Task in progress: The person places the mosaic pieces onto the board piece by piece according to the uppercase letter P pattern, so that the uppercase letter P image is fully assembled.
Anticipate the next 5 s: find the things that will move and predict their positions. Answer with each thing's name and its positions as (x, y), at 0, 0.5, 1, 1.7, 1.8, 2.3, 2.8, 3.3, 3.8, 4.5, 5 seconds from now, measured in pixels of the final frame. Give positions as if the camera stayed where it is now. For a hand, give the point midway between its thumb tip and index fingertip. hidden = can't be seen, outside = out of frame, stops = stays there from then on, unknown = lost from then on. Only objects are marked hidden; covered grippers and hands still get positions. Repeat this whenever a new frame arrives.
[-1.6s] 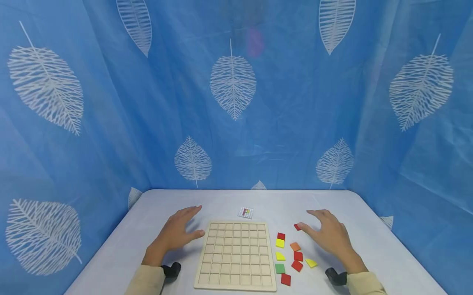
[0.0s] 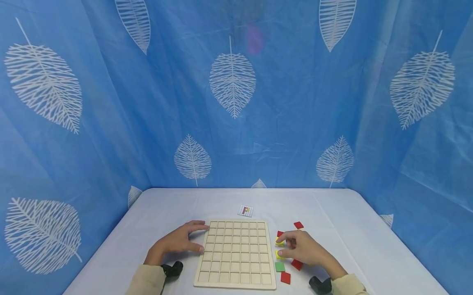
yellow mosaic tile: (279, 255) (279, 255) (279, 255) (279, 254) (279, 255) (279, 255) (278, 251) (270, 240) (259, 225) (246, 223) (244, 227)
right hand: (279, 250) (278, 255) (278, 257) (278, 258) (278, 258) (278, 258) (278, 255) (269, 243) (259, 226) (246, 226) (244, 230)

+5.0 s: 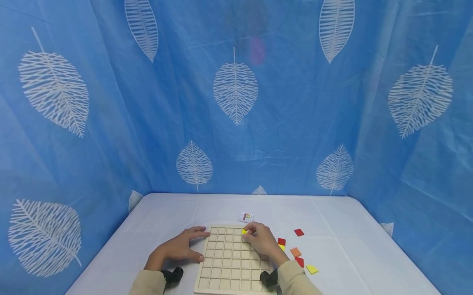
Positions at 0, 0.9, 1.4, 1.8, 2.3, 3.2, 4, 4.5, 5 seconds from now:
right hand: (245, 235) (245, 239) (245, 240) (244, 240) (244, 241) (244, 239) (247, 224) (259, 217) (276, 211)

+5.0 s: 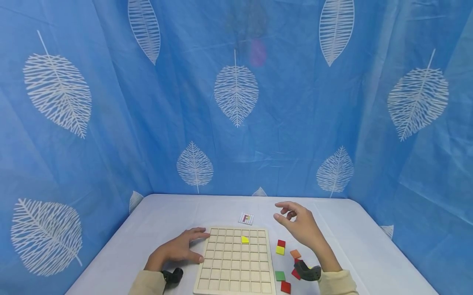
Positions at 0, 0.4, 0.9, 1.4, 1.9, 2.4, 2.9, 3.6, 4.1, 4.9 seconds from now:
right hand: (276, 213) (290, 215) (298, 223) (299, 240) (299, 250) stops

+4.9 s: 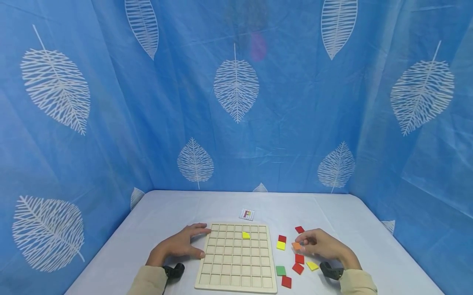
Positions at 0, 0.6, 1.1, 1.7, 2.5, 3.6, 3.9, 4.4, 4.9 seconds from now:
orange mosaic tile: (296, 246) (295, 237) (294, 225) (288, 216) (273, 214) (248, 222) (243, 225) (240, 227) (240, 230)
right hand: (300, 249) (299, 241) (297, 228) (292, 220) (276, 218) (250, 224) (246, 227) (241, 230) (242, 232)

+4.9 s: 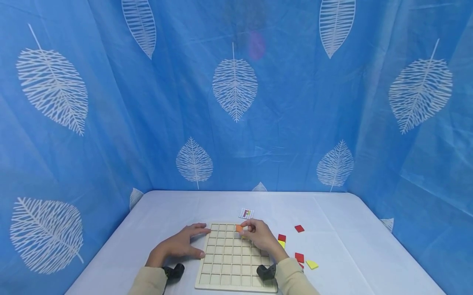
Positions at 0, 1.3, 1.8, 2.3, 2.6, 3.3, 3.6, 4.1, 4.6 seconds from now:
right hand: (241, 231) (240, 237) (240, 237) (240, 237) (239, 237) (239, 235) (240, 232) (245, 224) (260, 216)

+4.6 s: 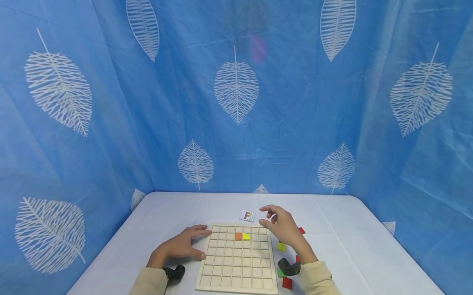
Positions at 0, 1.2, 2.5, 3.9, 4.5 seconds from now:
right hand: (261, 218) (294, 209) (302, 229) stops

